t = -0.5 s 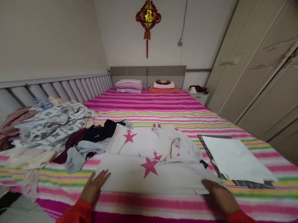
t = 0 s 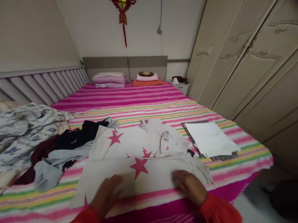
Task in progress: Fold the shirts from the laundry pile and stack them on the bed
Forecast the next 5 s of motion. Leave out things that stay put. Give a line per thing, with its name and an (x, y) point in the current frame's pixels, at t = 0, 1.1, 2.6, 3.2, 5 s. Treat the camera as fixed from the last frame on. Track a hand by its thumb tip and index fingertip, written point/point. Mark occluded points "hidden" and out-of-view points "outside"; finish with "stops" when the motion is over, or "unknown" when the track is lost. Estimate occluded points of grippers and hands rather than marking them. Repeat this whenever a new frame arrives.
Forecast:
white shirt with pink stars: (139, 164) (139, 164) (139, 164) (145, 154) (138, 157)
left hand: (117, 191)/(123, 181) (131, 156)/(134, 150) (97, 155)/(100, 151) (107, 131)/(107, 125) (108, 160)/(109, 158)
right hand: (174, 180)/(168, 177) (156, 146)/(154, 140) (150, 150)/(150, 145) (150, 149)/(149, 144) (154, 123)/(155, 122)

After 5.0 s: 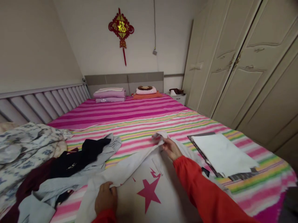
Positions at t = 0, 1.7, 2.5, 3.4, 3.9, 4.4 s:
white shirt with pink stars: (147, 181) (152, 195) (153, 193) (150, 193) (149, 195) (151, 192)
left hand: (110, 186)/(111, 183) (96, 181)/(90, 186) (93, 171)/(93, 177) (88, 181)/(87, 184) (165, 192)/(160, 189) (174, 186)/(170, 192)
right hand: (161, 138)/(162, 137) (188, 152)/(189, 154) (186, 147)/(188, 151) (202, 177)/(206, 184) (197, 192)/(200, 194) (200, 192)/(201, 194)

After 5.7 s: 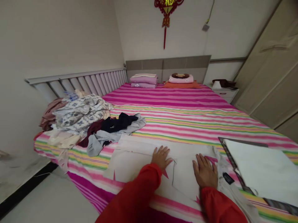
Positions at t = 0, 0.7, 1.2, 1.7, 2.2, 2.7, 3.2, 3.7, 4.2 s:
left hand: (171, 157)/(171, 149) (117, 146)/(115, 151) (121, 152)/(118, 151) (117, 146)/(117, 141) (139, 149)/(140, 143) (151, 147)/(151, 143) (139, 148)/(139, 142) (122, 145)/(119, 144) unknown

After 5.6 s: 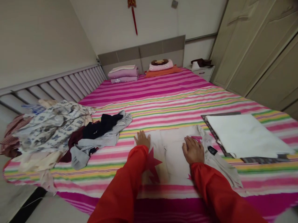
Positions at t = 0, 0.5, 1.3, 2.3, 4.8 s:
white shirt with pink stars: (178, 157) (178, 157) (178, 157) (178, 157) (160, 158)
left hand: (149, 135)/(144, 131) (169, 157)/(165, 146) (139, 161)/(137, 166) (154, 146)/(154, 139) (170, 148)/(170, 150)
right hand: (185, 143)/(184, 138) (185, 144)/(184, 138) (185, 144)/(185, 138) (184, 144)/(183, 137) (175, 163)/(172, 151)

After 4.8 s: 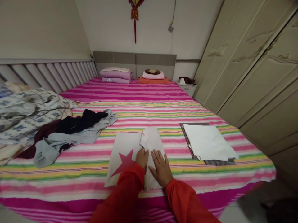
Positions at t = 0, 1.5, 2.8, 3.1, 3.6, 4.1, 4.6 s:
left hand: (149, 149)/(149, 151) (150, 159)/(152, 153) (101, 186)/(104, 183) (110, 151)/(113, 149) (120, 135)/(119, 134) unknown

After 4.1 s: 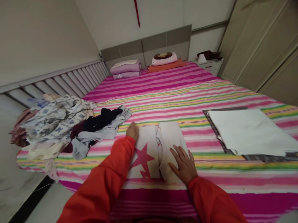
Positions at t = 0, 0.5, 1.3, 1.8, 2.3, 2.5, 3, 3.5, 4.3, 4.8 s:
white shirt with pink stars: (156, 152) (156, 152) (156, 152) (154, 155) (144, 149) (144, 151) (144, 153) (148, 151) (158, 138) (158, 138)
right hand: (170, 160)/(169, 148) (170, 161)/(169, 148) (172, 160)/(174, 147) (176, 157)/(174, 143) (140, 162)/(140, 140) (134, 166)/(132, 147) (150, 156)/(155, 148) (156, 148)/(151, 136) (183, 143)/(184, 150) (180, 148)/(186, 155)

